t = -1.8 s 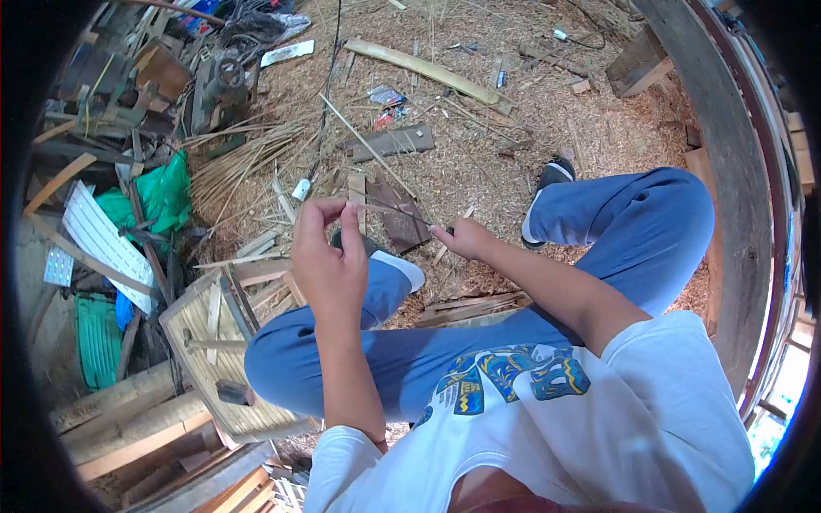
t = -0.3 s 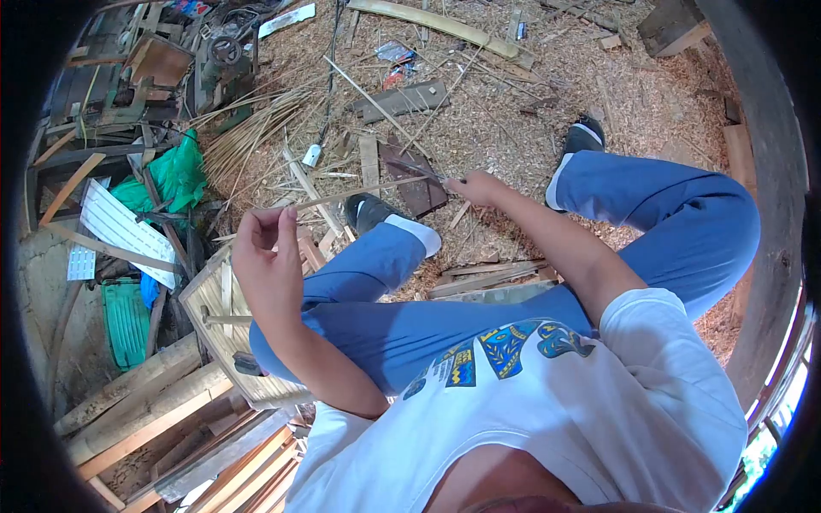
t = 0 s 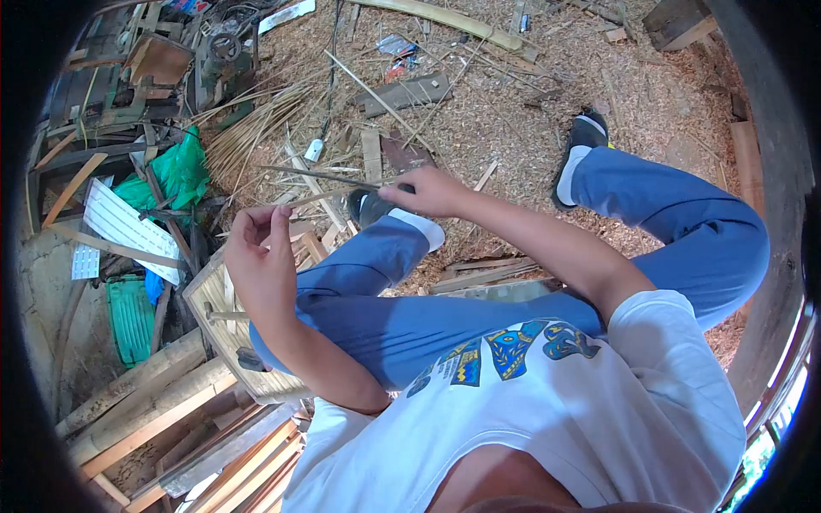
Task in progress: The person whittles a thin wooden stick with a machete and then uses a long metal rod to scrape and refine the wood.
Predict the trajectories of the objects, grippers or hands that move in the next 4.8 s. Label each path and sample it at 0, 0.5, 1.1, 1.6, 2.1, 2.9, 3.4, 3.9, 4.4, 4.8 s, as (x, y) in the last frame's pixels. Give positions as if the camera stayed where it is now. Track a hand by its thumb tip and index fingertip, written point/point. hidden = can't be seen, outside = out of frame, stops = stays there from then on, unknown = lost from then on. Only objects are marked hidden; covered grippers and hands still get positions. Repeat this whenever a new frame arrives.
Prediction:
machete with black handle: (344, 181) (334, 188) (412, 180) (453, 184) (391, 184) (430, 137) outside outside outside outside
thin wooden stick: (327, 195) (325, 195) (335, 198) (335, 203) (338, 206) (304, 241) (278, 315) (175, 303) (221, 150) (178, 175)
left hand: (280, 207)/(280, 215) (282, 203)/(281, 211) (288, 210)/(286, 220) (289, 219)/(286, 225) (300, 227)/(294, 226) (266, 235)/(259, 223) (181, 270)/(179, 236) (82, 267)/(81, 215) (123, 126)/(134, 94) (111, 154)/(110, 143)
right hand: (382, 194)/(401, 199) (376, 208)/(395, 217) (434, 198)/(448, 209) (472, 198)/(491, 214) (418, 210)/(425, 212) (447, 150)/(475, 178) outside/(361, 43) outside/(320, 21) outside/(315, 6) outside/(339, 33)

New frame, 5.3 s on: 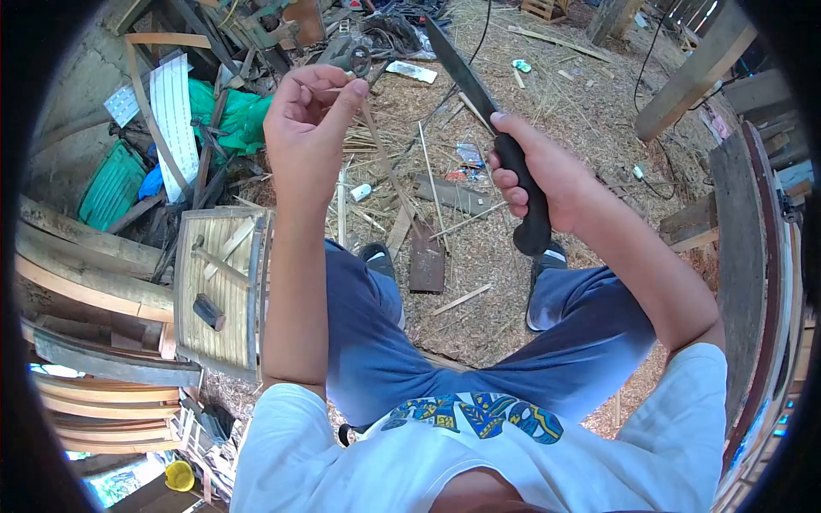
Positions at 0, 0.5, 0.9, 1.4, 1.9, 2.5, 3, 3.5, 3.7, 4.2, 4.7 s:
machete with black handle: (472, 87) (487, 86) (465, 80) (451, 82) (452, 81) (472, 81) (481, 83) (552, 77) (561, 52) (422, 35) (434, 71)
thin wooden stick: (384, 154) (437, 174) (447, 176) (444, 175) (457, 185) (466, 198) (457, 173) (385, 139) (341, 181) (410, 213) (423, 214)
left hand: (357, 86)/(342, 76) (406, 94)/(394, 77) (401, 90)/(390, 69) (379, 81)/(375, 68) (381, 82)/(382, 69) (426, 106)/(433, 105) (425, 98)/(433, 98) (341, 85)/(365, 69) (311, 101)/(339, 94) (402, 87)/(429, 92) (440, 105)/(456, 119)
right hand: (494, 118)/(500, 163) (469, 159)/(496, 162) (453, 179)/(480, 160) (445, 184)/(472, 168) (445, 182)/(474, 168) (450, 176)/(476, 168) (468, 134)/(487, 150) (552, 177)/(582, 187) (591, 205)/(620, 221) (484, 102)/(535, 97) (493, 109)/(526, 107)

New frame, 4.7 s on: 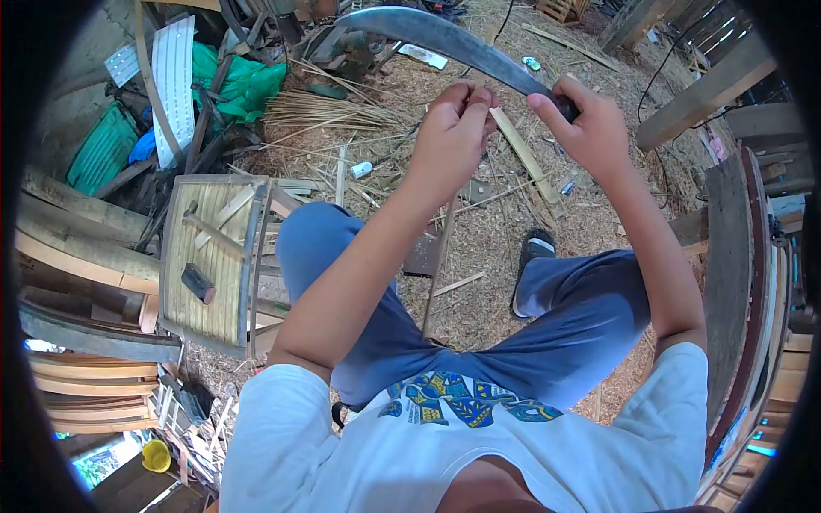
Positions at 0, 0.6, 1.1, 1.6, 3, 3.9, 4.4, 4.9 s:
machete with black handle: (477, 55) (466, 85) (476, 90) (493, 61) (472, 74) (580, 35) (474, 96) (483, 119)
thin wooden stick: (454, 192) (453, 202) (456, 200) (455, 194) (445, 202) (454, 194) (461, 203) (476, 196)
left hand: (485, 88)/(497, 104) (485, 105)/(496, 121) (490, 113)/(497, 132) (484, 114)/(490, 133) (471, 118)/(474, 133) (474, 119)/(487, 139) (480, 122)/(490, 146) (494, 134)/(503, 146)
right hand: (531, 101)/(559, 104) (516, 120)/(549, 111) (523, 120)/(558, 111) (543, 101)/(565, 108) (527, 117)/(551, 121) (596, 73)/(597, 96) (521, 133)/(559, 127) (520, 146)/(557, 138)

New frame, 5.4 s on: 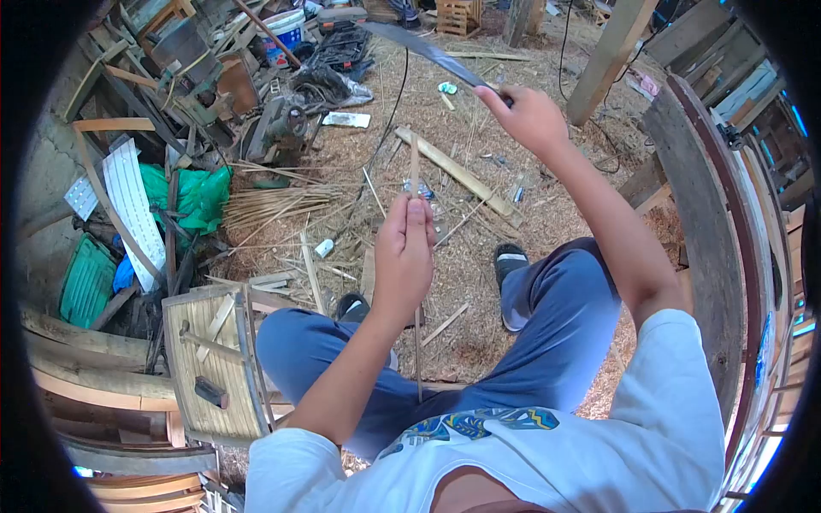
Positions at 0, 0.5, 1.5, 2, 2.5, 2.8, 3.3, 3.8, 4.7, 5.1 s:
machete with black handle: (446, 62) (385, 185) (416, 119) (393, 194) (414, 115) (383, 195) (447, 86) (382, 195) (383, 190) (451, 66)
thin wooden stick: (416, 256) (403, 255) (411, 260) (412, 262) (409, 268) (408, 266) (403, 270) stops
left hand: (415, 200)/(428, 220) (398, 192)/(416, 205) (412, 196)/(428, 215) (414, 199)/(427, 208) (411, 202)/(425, 219) (407, 208)/(421, 216) (406, 205)/(418, 222) (402, 206)/(413, 216) (402, 207)/(420, 221) (403, 209)/(420, 231)
right hand: (473, 100)/(500, 117) (434, 192)/(466, 162) (470, 150)/(484, 145) (443, 203)/(477, 172) (467, 152)/(492, 147) (434, 206)/(468, 175) (481, 124)/(503, 132) (432, 205)/(467, 176) (433, 199)/(472, 175) (487, 108)/(496, 123)

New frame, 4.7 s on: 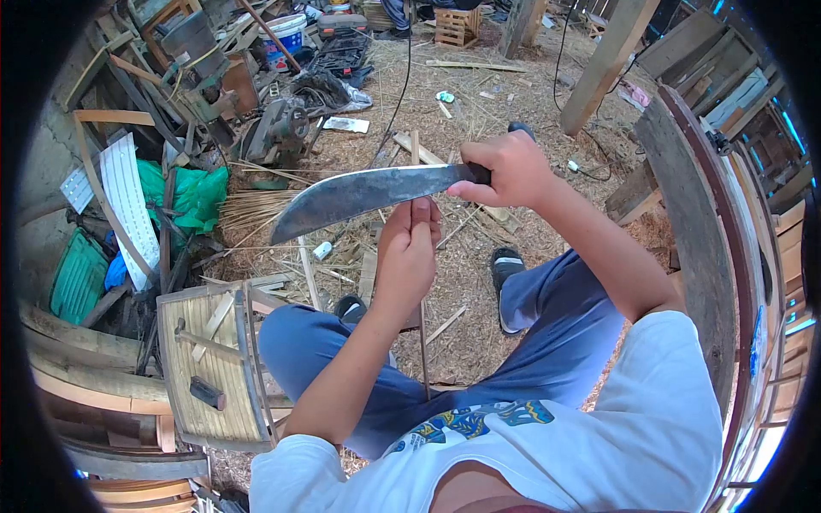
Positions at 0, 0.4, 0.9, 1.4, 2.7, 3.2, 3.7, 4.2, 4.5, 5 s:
machete with black handle: (400, 183) (465, 71) (390, 192) (403, 186) (389, 191) (407, 153) (411, 97) (394, 194) (409, 172) (393, 172)
thin wooden stick: (419, 259) (419, 260) (423, 259) (427, 259) (416, 255) (424, 255) (404, 262) (419, 254) (437, 261) (426, 258)
left hand: (421, 199)/(437, 214) (423, 200)/(437, 223) (424, 200)/(440, 212) (432, 204)/(443, 220) (414, 197)/(428, 206) (426, 193)/(438, 214) (402, 193)/(411, 215) (413, 197)/(425, 224) (432, 208)/(444, 236) (418, 203)/(433, 234)
right hand: (450, 192)/(484, 173) (499, 111)/(504, 126) (444, 202)/(472, 180) (450, 197)/(482, 173) (440, 202)/(476, 179) (453, 149)/(488, 145) (464, 136)/(487, 144) (444, 203)/(480, 176) (464, 176)/(487, 160) (467, 188)/(487, 173)

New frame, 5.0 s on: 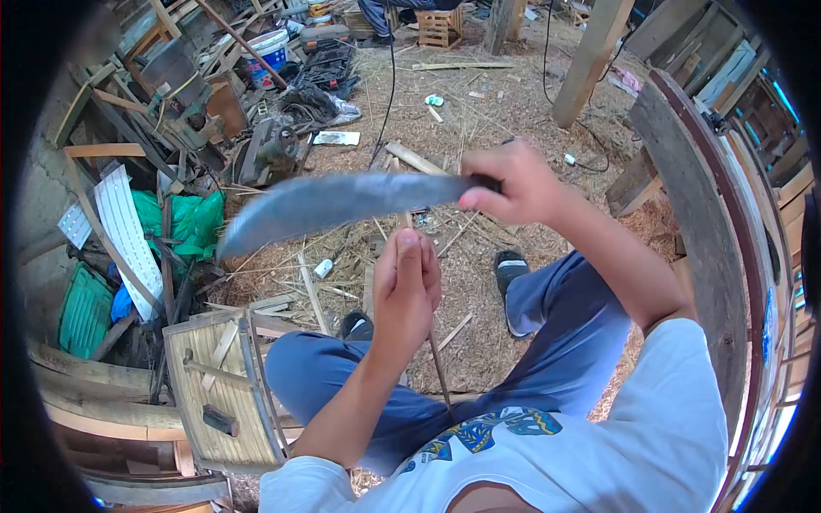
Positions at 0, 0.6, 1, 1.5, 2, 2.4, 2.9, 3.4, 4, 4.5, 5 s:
machete with black handle: (378, 195) (460, 69) (392, 180) (395, 162) (409, 173) (404, 230) (415, 232) (454, 78) (406, 183) (398, 184) (396, 169)
thin wooden stick: (419, 285) (458, 296) (421, 293) (435, 299) (426, 296) (431, 285) (440, 287) (437, 288) (445, 291) (436, 284) (441, 283)
left hand: (405, 228)/(425, 258) (447, 246)/(457, 279) (409, 233)/(424, 258) (428, 242)/(441, 272) (406, 234)/(431, 254) (422, 235)/(442, 251) (435, 234)/(451, 254) (432, 229)/(447, 250) (438, 232)/(454, 257) (425, 224)/(442, 245) (436, 233)/(451, 252)
right hand: (457, 206)/(478, 186) (489, 112)/(510, 128) (465, 204)/(486, 186) (460, 183)/(493, 170) (474, 194)/(509, 180) (461, 237)/(499, 203) (471, 235)/(504, 201) (502, 126)/(515, 136) (462, 186)/(496, 173) (468, 199)/(493, 186) (457, 181)/(492, 174)

